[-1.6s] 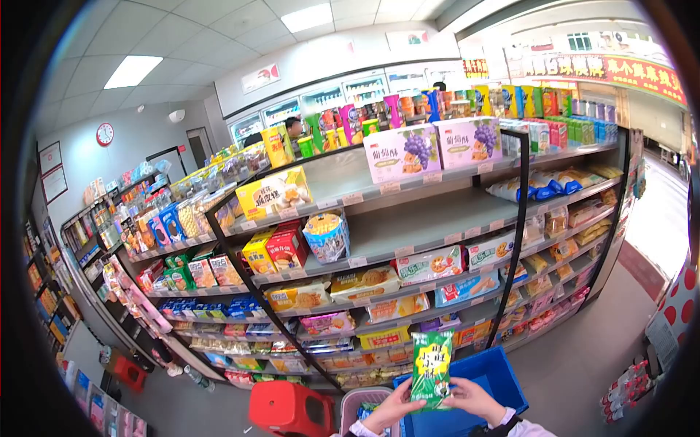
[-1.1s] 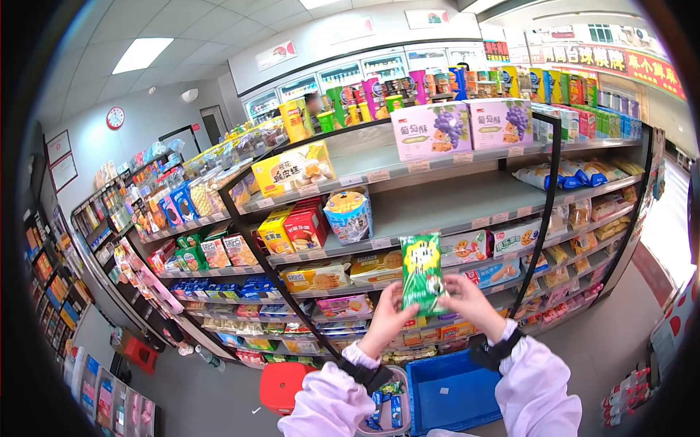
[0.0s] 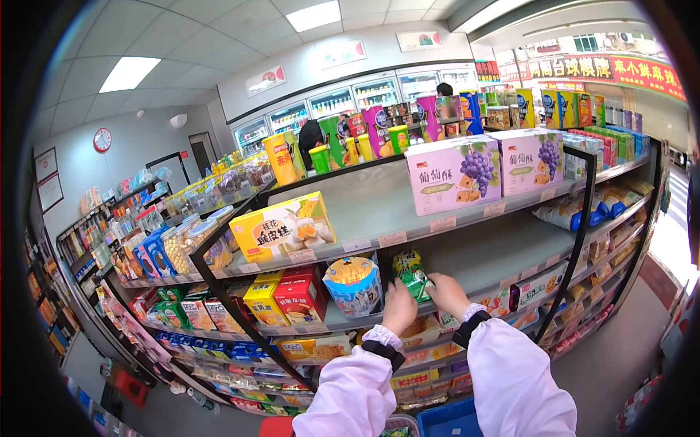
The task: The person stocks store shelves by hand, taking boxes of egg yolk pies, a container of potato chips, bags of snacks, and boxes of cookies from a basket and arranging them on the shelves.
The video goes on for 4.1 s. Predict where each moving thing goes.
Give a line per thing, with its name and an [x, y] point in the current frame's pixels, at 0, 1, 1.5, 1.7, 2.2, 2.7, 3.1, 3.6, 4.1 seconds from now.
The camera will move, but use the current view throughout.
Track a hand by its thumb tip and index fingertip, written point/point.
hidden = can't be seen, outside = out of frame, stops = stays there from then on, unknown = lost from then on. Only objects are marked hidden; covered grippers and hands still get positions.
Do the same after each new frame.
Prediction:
left hand: [407, 298]/[397, 280] outside outside outside outside outside outside outside outside
right hand: [428, 287]/[430, 275] outside outside outside outside outside outside/[405, 434] [400, 436]/[404, 433] outside/[396, 436]

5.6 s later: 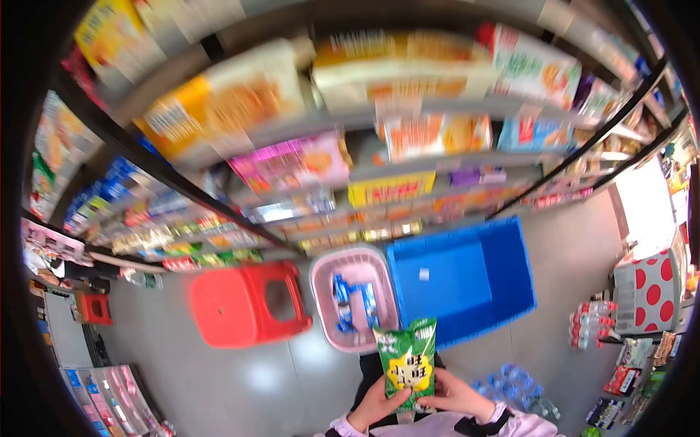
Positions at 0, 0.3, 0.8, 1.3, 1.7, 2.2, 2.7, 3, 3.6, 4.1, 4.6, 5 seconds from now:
green snack bag: [407, 365] [365, 369] [414, 354] [623, 70] outside outside outside stops
left hand: [411, 393]/[407, 371] [366, 402]/[362, 382] [393, 413]/[385, 373] [677, 155]/[629, 69] outside [587, 12]/outside [588, 14]/outside [587, 9]/outside [571, 272]/[568, 242] [400, 369]/[398, 358] [368, 373]/[369, 368] [343, 343]/[343, 339]
right hand: [421, 401]/[418, 374] [396, 427]/[395, 393] outside/[442, 391] [681, 161]/[657, 117] outside outside [580, 0]/outside outside [613, 219]/[601, 199] [475, 358]/[468, 354] [395, 367]/[395, 365] [370, 336]/[371, 337]

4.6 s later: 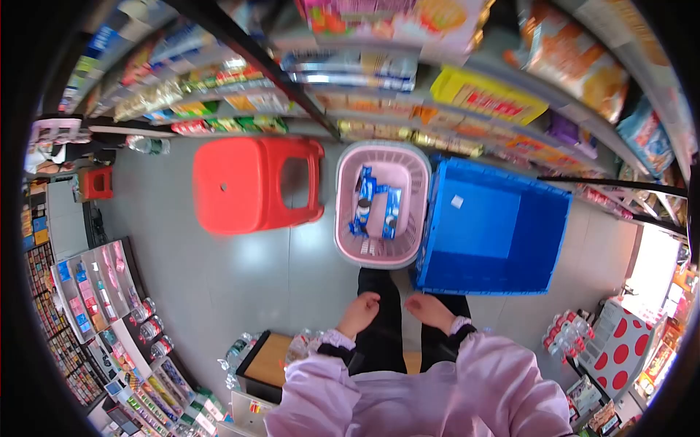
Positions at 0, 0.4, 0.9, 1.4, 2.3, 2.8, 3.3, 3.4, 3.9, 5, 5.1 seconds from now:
blue Oreo cookie box: [364, 201] [364, 201] [365, 199] [364, 201] [380, 229] [422, 258] [481, 273] [491, 282] [525, 309] hidden hidden
left hand: [376, 304]/[377, 297] [354, 253]/[354, 247] [360, 219]/[354, 209] [362, 216]/[359, 205] [373, 232]/[371, 230] [394, 255]/[391, 245] [451, 272]/[448, 260] [463, 283]/[458, 266] [490, 335]/[486, 313] unknown
right hand: [408, 307]/[407, 304] [385, 253]/[385, 254] [372, 220]/[377, 210] [368, 219]/[371, 205] [391, 241]/[389, 226] [440, 275]/[432, 259] [516, 290]/[511, 277] [526, 295]/[521, 281] [574, 326]/[574, 303] unknown

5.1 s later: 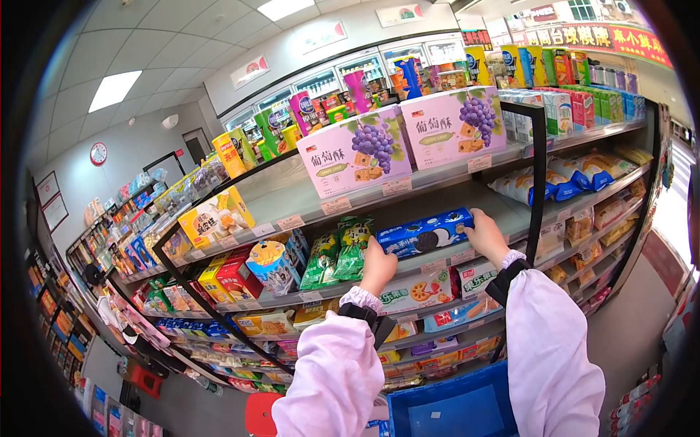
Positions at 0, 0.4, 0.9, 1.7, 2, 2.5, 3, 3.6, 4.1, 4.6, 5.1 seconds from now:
blue Oreo cookie box: [384, 433] [384, 433] [384, 433] [384, 433] [384, 433] [384, 433] [383, 433] [381, 435] outside outside outside
left hand: [387, 254]/[378, 240] [392, 253]/[377, 236] [393, 251]/[375, 232] [367, 424]/[370, 417] outside outside outside outside outside outside outside
right hand: [468, 228]/[470, 213] [465, 230]/[462, 212] [468, 231]/[465, 212] [421, 433]/[419, 429] outside outside outside outside outside/[370, 436] [378, 428]/[378, 428] [420, 426]/[420, 422]

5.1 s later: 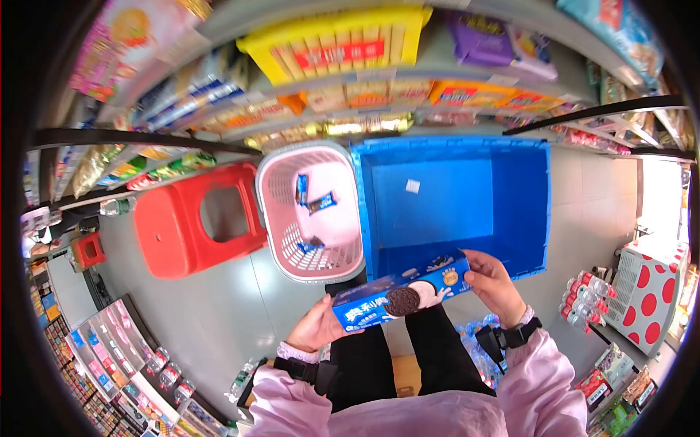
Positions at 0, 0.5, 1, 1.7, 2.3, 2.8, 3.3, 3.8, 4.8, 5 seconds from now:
blue Oreo cookie box: [401, 293] [486, 390] hidden hidden hidden hidden hidden hidden hidden hidden
left hand: [329, 297]/[361, 297] [347, 422]/[332, 379] unknown
right hand: [465, 275]/[455, 254] [612, 399]/[623, 345] unknown

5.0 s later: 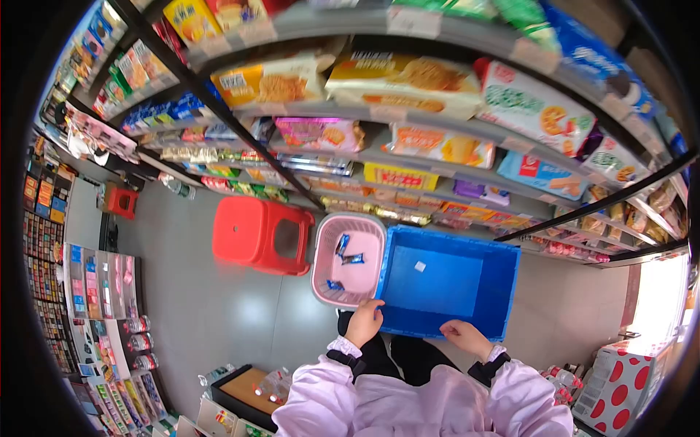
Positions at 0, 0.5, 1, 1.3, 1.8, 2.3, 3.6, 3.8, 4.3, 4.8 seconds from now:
small blue wafer packet: [335, 285] [335, 285] [335, 285] [331, 285] [338, 276] [355, 288] [521, 311] [603, 271] hidden [661, 117]
left hand: [377, 312]/[380, 303] [325, 299]/[328, 295] [331, 285]/[330, 282] [333, 285]/[333, 281] [327, 271]/[326, 267] [346, 282]/[349, 279] [530, 359]/[531, 336] [609, 303]/[599, 295] unknown
right hand: [446, 333]/[442, 328] [351, 301]/[350, 301] [343, 287]/[342, 282] [334, 281]/[333, 276] [336, 266]/[341, 266] [366, 273]/[363, 280] [555, 319]/[547, 286] [621, 329]/[641, 287] unknown

